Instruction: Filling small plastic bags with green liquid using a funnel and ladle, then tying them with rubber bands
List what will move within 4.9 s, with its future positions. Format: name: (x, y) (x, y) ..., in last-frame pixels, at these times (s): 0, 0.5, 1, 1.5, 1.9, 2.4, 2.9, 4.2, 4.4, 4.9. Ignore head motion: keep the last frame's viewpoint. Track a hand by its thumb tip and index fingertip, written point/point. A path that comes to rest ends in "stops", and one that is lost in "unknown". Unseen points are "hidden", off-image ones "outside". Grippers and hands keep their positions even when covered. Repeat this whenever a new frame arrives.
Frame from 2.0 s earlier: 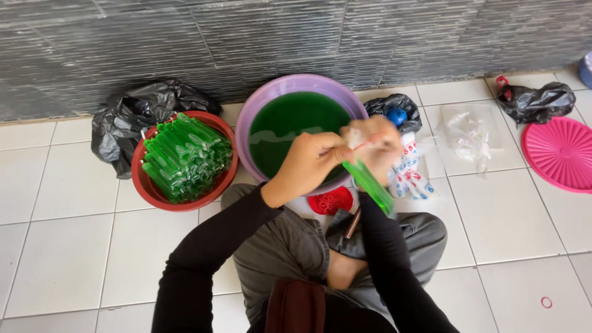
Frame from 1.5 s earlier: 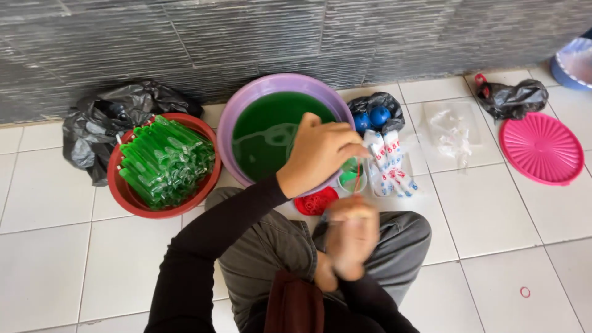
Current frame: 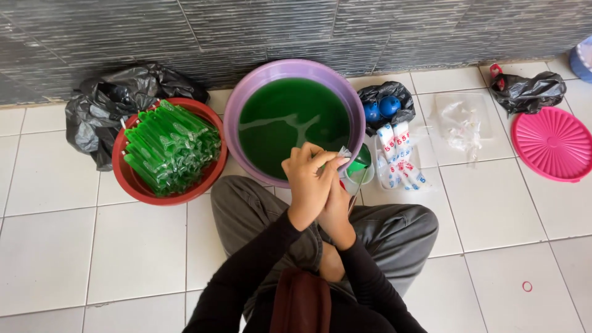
small plastic bag of green liquid: (340, 165) (321, 165) (316, 177) (320, 172) (324, 168) (319, 182) (333, 161) (316, 172) (309, 169) (237, 163)
red rubber band: (344, 167) (331, 167) (320, 167) (320, 167) (319, 166) (319, 165) (325, 155) (320, 163) (310, 159) (225, 140)
left hand: (346, 159)/(341, 159) (323, 154)/(325, 159) (302, 154)/(306, 155) (325, 153)/(325, 156) (326, 156)/(320, 161) (321, 166)/(320, 160) (314, 154)/(320, 154) (311, 163)/(299, 150) (303, 161)/(289, 147) (236, 162)/(222, 153)
right hand: (314, 186)/(319, 174) (316, 179)/(316, 179) (343, 166)/(338, 180) (320, 170)/(315, 161) (322, 168)/(326, 169) (322, 166)/(318, 163) (339, 150)/(351, 142) (337, 149)/(343, 135) (316, 191)/(314, 159) (247, 188)/(247, 177)

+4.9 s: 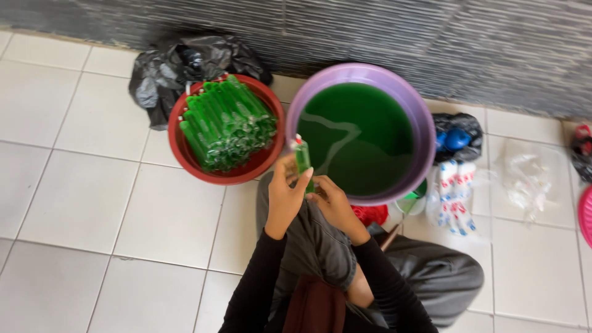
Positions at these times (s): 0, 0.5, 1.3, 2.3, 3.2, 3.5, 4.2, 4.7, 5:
small plastic bag of green liquid: (304, 167) (212, 123) hidden hidden hidden hidden hidden hidden hidden
small clear plastic bag: hidden hidden hidden hidden (472, 209) (407, 232) (403, 222) (405, 226) (403, 228)
green plastic funnel: (414, 192) (414, 192) (414, 192) (414, 192) (414, 192) (414, 192) (423, 201) (440, 219) (435, 220)
left hand: (311, 171)/(296, 156) (216, 130)/(207, 120) (281, 168)/(281, 155) (443, 218)/(450, 212) (463, 195)/(464, 215) (422, 211)/(420, 219) (409, 224)/(409, 220) (406, 227)/(409, 221) (409, 230)/(409, 225)
right hand: (304, 194)/(306, 181) (224, 139)/(221, 127) (297, 191)/(294, 182) (468, 209)/(473, 202) (483, 208)/(481, 207) (420, 245)/(420, 240) (428, 213)/(429, 212) (454, 242)/(451, 239) (448, 243)/(445, 239)

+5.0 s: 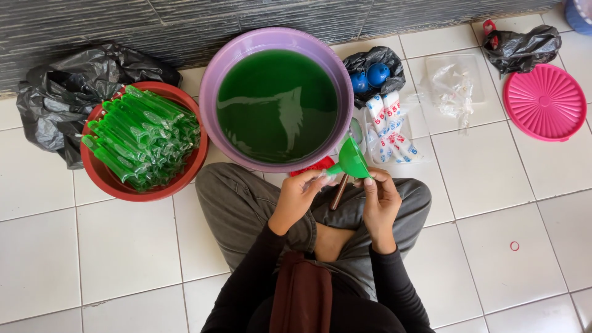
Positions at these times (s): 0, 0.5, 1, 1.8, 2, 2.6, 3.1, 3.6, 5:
small clear plastic bag: (326, 179) (322, 190) hidden hidden hidden (282, 184) (292, 164) (295, 157) (295, 164)
green plastic funnel: (350, 161) (342, 169) (318, 169) (269, 165) (273, 164) (279, 151) (289, 127) (292, 121) (288, 123)
metal ladle with brown handle: (346, 178) (346, 178) (346, 178) (353, 125) (330, 109) (326, 129) (339, 128) (344, 131) (353, 126)
left hand: (331, 179)/(331, 174) (336, 188)/(342, 182) (314, 182)/(294, 148) (273, 178)/(245, 156) (277, 175)/(250, 153) (284, 167)/(262, 144) (296, 144)/(272, 120) (295, 138)/(271, 114) (295, 138)/(267, 112)
right hand: (369, 177)/(365, 175) (365, 178)/(360, 180) (358, 164)/(372, 158) (345, 156)/(357, 140) (329, 131)/(334, 115) (337, 130)/(331, 131) (355, 134)/(346, 129) (363, 146)/(351, 130) (376, 146)/(364, 130)

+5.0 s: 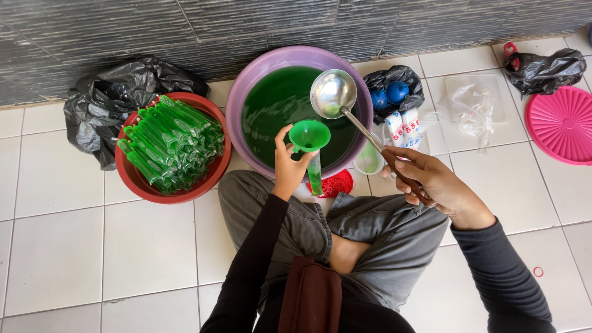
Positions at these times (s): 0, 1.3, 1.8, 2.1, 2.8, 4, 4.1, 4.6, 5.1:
small clear plastic bag: (314, 176) (307, 173) (305, 176) (310, 172) (310, 172) (326, 177) (337, 175) (343, 174) (349, 172)
green plastic funnel: (309, 137) (298, 133) (303, 134) (315, 129) (313, 130) (331, 147) (334, 151) (343, 164) (360, 157)
metal ladle with brown handle: (374, 142) (349, 160) (370, 135) (366, 140) (366, 145) (399, 165) (395, 179) (367, 187) (367, 187)
left hand: (315, 151)/(290, 126) (306, 147)/(279, 121) (309, 151)/(285, 125) (318, 146)/(298, 117) (317, 146)/(294, 116) (338, 160)/(319, 126) (341, 158)/(324, 126) (350, 160)/(345, 133) (357, 162)/(352, 142)
right hand: (396, 162)/(383, 146) (355, 170)/(354, 164) (386, 149)/(377, 137) (390, 164)/(379, 146) (391, 174)/(381, 151) (401, 188)/(405, 178) (394, 196)/(398, 189) (384, 175)/(385, 162) (383, 163)/(382, 164)

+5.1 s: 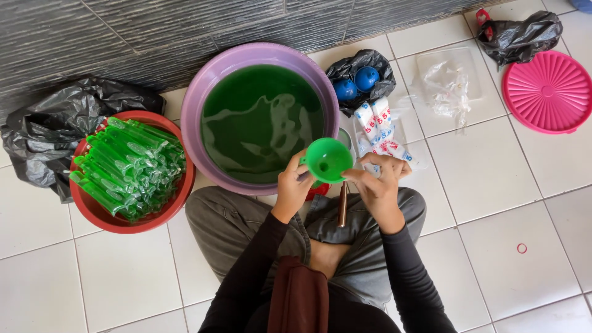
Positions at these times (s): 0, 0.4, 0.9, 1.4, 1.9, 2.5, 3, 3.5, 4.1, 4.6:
small clear plastic bag: (314, 183) (315, 176) (314, 179) (301, 190) (291, 217) (285, 210) (287, 209) (287, 217) (296, 216) (298, 225)
green plastic funnel: (328, 161) (357, 147) (337, 154) stops
red rubber band: hidden hidden hidden hidden hidden hidden hidden (322, 193) (306, 210) (321, 196)
left hand: (323, 171)/(314, 150) (318, 166)/(318, 165) (318, 171)/(316, 170) (312, 192)/(306, 164) (306, 207)/(297, 204) (288, 205)/(283, 208) (291, 207)/(286, 210) (294, 213)/(287, 214) (305, 214)/(298, 211) (306, 200)/(300, 201)
right hand: (346, 173)/(345, 174) (365, 161)/(366, 160) (327, 169)/(324, 164) (305, 180)/(304, 176) (286, 197)/(283, 195) (334, 179)/(333, 181) (334, 182)/(333, 186) (317, 192)/(326, 190) (307, 210)/(311, 206) (365, 189)/(369, 193)

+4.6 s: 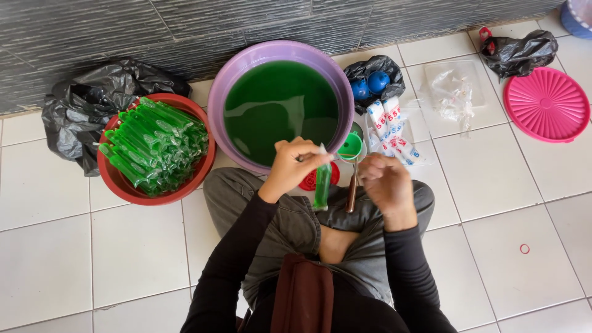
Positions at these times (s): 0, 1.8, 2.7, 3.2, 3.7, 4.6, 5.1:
small clear plastic bag: (323, 183) (372, 126) (346, 134) (299, 151) (296, 154) (310, 153) (313, 162)
red rubber band: (344, 161) (335, 189) (317, 161) (310, 150) (308, 149) hidden hidden
left hand: (332, 159)/(326, 161) (378, 143)/(369, 150) (350, 131)/(345, 133) (303, 130)/(309, 134) (289, 139)/(295, 141) (308, 146)/(304, 151) (316, 153)/(315, 142)
right hand: (384, 159)/(386, 164) (325, 229)/(300, 221) (313, 159)/(329, 134) (317, 157)/(314, 167) (332, 152)/(322, 157) (311, 161)/(314, 159) (317, 151)/(310, 150)

